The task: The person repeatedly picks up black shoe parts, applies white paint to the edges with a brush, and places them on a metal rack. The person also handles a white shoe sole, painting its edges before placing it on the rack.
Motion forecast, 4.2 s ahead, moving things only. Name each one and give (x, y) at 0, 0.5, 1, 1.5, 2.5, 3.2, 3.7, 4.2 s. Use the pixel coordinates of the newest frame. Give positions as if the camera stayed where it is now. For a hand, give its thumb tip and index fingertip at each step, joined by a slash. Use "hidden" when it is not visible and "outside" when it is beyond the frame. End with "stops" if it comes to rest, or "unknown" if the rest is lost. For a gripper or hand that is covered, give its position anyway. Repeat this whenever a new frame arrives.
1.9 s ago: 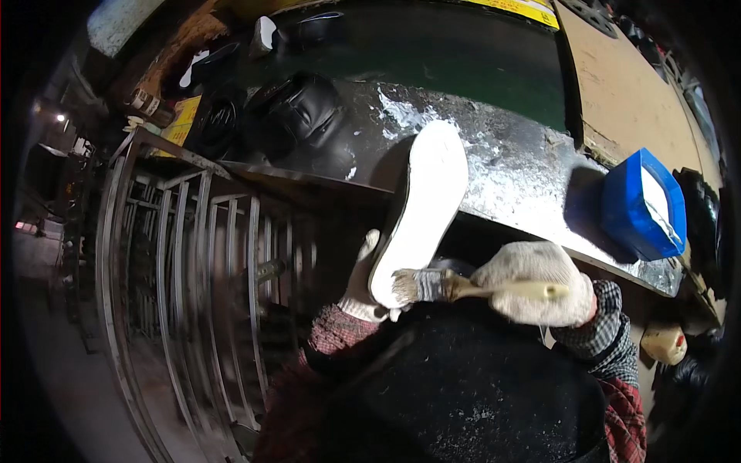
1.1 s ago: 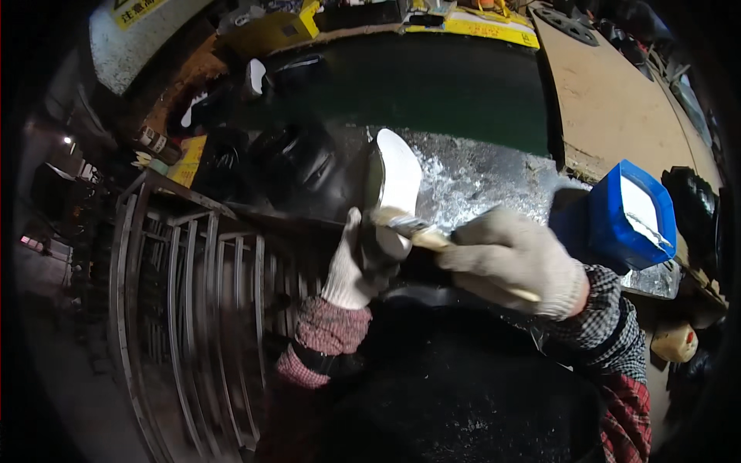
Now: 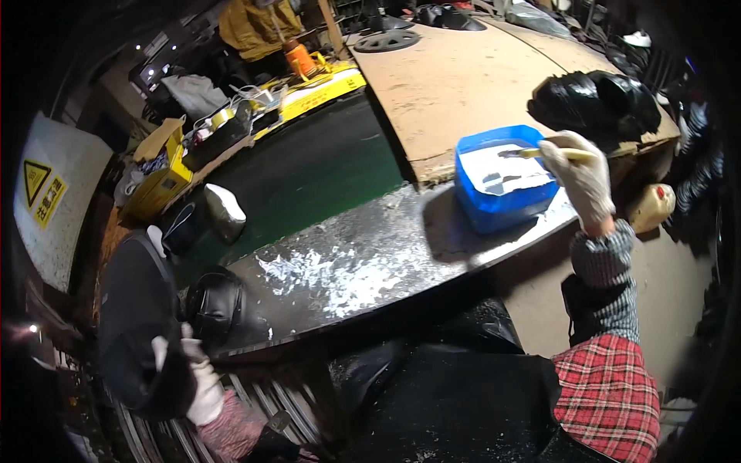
wooden-handled paintbrush: (538, 153) (456, 223) (368, 224) (386, 312) (409, 286) (327, 355) (356, 343) (534, 139)
black shoe upper: (141, 324) (306, 314) (311, 315) (320, 275) (206, 214) stops
shoe last with white sole: hidden hidden hidden hidden hidden hidden outside (286, 330)
left hand: (149, 345)/(169, 322) (318, 331)/(313, 322) (316, 325)/(307, 312) (303, 289)/(311, 302) (243, 237)/(248, 229) outside outside (271, 378)/(308, 348)
right hand: (543, 147)/(543, 146) (482, 224)/(473, 217) (384, 215)/(375, 218) (393, 313)/(389, 303) (433, 296)/(424, 278) (342, 349)/(343, 337) (377, 334)/(368, 326) (551, 126)/(548, 125)

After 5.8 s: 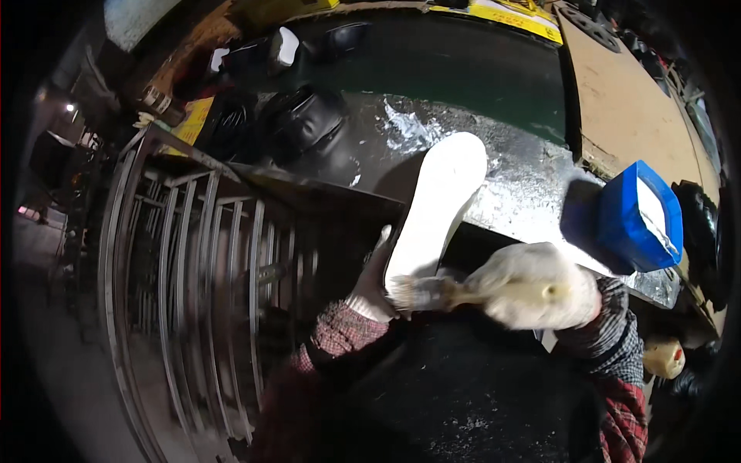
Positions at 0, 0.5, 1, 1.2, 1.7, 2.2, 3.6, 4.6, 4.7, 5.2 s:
wooden-handled paintbrush: (463, 293) (537, 168) (500, 194) (460, 284) (544, 207) (645, 201) (419, 168) (526, 263) (528, 256) (536, 235)
shoe last with white sole: (435, 214) (426, 233) (415, 224) (404, 184) (312, 41) stops
black shoe upper: hidden hidden hidden hidden hidden (244, 97) (446, 162) (405, 174) (400, 168) (361, 42)
left hand: (380, 229)/(425, 233) (366, 235)/(429, 254) (362, 232)/(423, 258) (367, 204)/(407, 202) (319, 88)/(320, 77) (215, 127)/(224, 112) (409, 195)/(399, 197) (427, 195)/(426, 161) (419, 181)/(416, 159) (344, 106)/(336, 91)
right hand: (491, 291)/(485, 269) (549, 182)/(543, 170) (514, 235)/(508, 212) (492, 308)/(479, 291) (549, 223)/(551, 205) (649, 244)/(653, 226) (420, 209)/(409, 161) (534, 297)/(527, 266) (539, 295)/(542, 258) (557, 255)/(555, 240)

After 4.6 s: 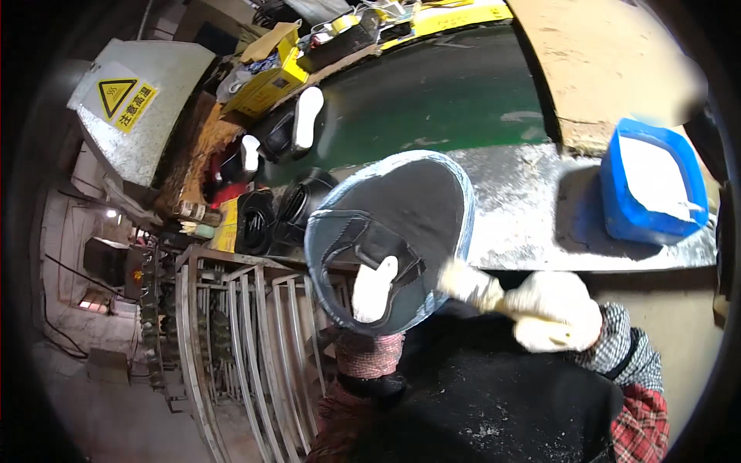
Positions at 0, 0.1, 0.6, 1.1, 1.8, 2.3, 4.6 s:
wooden-handled paintbrush: (498, 301) (493, 297) (525, 256) (401, 304) (444, 233) (690, 185) (454, 294)
black shoe upper: (390, 241) (391, 232) (323, 126) stops
shoe last with white sole: hidden hidden hidden hidden (304, 394) (412, 270) (407, 285)
left hand: (394, 266)/(391, 232) (394, 249)/(393, 225) (320, 203)/(313, 189) outside (316, 407)/(340, 378) (374, 294)/(429, 265) (383, 304)/(425, 300)
right hand: (514, 332)/(500, 303) (514, 331)/(506, 295) (548, 272)/(548, 253) (413, 317)/(423, 297) (483, 253)/(468, 225) (685, 173)/(686, 175) (459, 319)/(471, 313)

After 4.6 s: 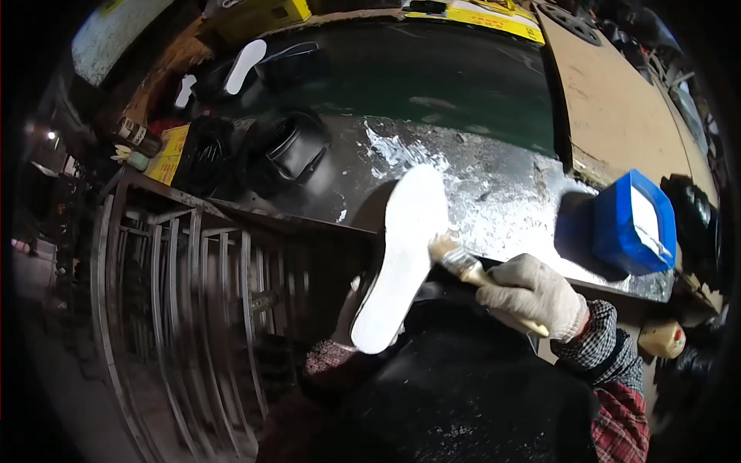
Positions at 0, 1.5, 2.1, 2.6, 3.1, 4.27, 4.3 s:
wooden-handled paintbrush: (477, 275) (657, 219) (663, 274) (531, 225) (431, 344) (540, 267) (539, 265)
shoe last with white sole: (403, 257) (289, 64) stops
black shoe upper: hidden (238, 137) (416, 225) (384, 213) (425, 182) (389, 86) (381, 82)
left hand: (352, 274)/(402, 277) (202, 155)/(197, 141) (416, 249)/(416, 214) (383, 227)/(388, 209) (395, 199)/(401, 210) (377, 123)/(390, 124) (377, 109)/(391, 111)
right hand: (484, 303)/(489, 298) (662, 256)/(668, 237) (670, 284)/(670, 284) (553, 222)/(542, 217) (445, 374)/(427, 338) (547, 303)/(547, 270) (548, 301)/(550, 268)

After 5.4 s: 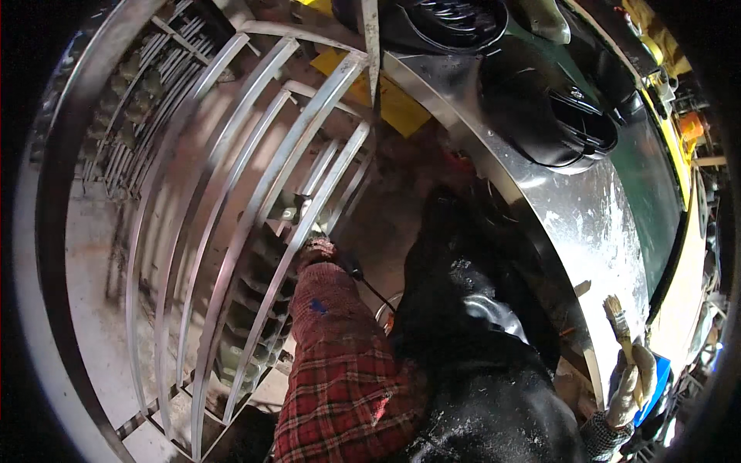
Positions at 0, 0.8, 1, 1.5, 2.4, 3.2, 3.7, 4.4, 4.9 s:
wooden-handled paintbrush: (623, 336) (664, 406) (645, 399) (628, 374) (628, 343) (628, 317) (619, 331) (647, 397) (649, 381)
shoe last with white sole: hidden (431, 157) (487, 180) (469, 214) (494, 235) (471, 240) (552, 37) stops
black shoe upper: hidden hidden hidden hidden hidden hidden hidden (481, 36) (559, 257)
left hand: (302, 198)/(304, 201) (532, 343)/(548, 280) (585, 325)/(588, 302) (523, 282)/(537, 322) (529, 278)/(553, 309) (511, 274)/(535, 310) (628, 186)/(617, 190) (586, 155)/(561, 131) (577, 305)/(585, 284)
right hand: (630, 370)/(637, 348) (659, 415)/(662, 407) (651, 397)/(647, 394) (627, 382)/(637, 369) (634, 347)/(626, 340) (621, 330)/(628, 319) (605, 354)/(619, 343) (651, 395)/(647, 394) (641, 394)/(650, 386)

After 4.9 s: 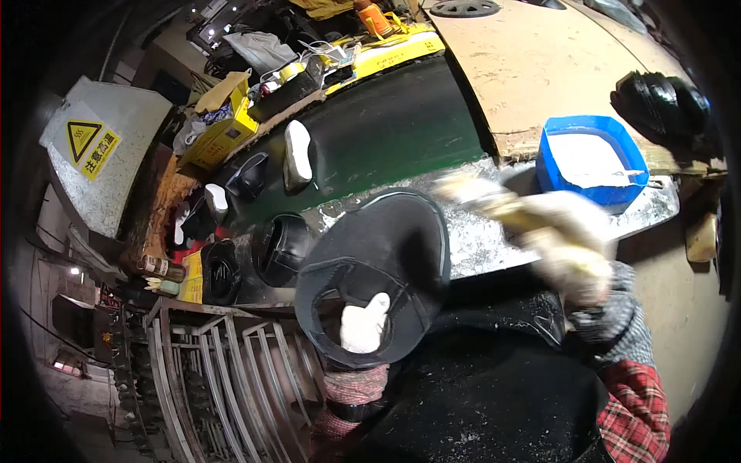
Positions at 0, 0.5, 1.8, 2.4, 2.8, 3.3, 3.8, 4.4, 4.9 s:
wooden-handled paintbrush: (509, 208) (426, 185) (485, 263) (474, 268) (425, 268) (426, 281) (622, 122) (564, 225) (417, 293)
black shoe upper: (373, 278) (373, 272) (361, 215) (285, 155) stops
shoe last with white sole: hidden hidden hidden hidden hidden (336, 408) (313, 313) (384, 299) (391, 296)
left hand: (380, 297)/(376, 277) (370, 279)/(371, 268) (366, 240)/(374, 232) (361, 408)/(364, 405) (336, 417)/(346, 417) (333, 413)/(343, 403) (308, 384)/(348, 320) (344, 329)/(400, 328) (349, 332)/(394, 324)
right hand: (531, 227)/(528, 202) (437, 185)/(432, 173) (498, 289)/(493, 262) (499, 271)/(496, 253) (433, 278)/(440, 251) (437, 295)/(446, 269) (635, 124)/(630, 119) (582, 227)/(575, 219) (432, 276)/(426, 267)

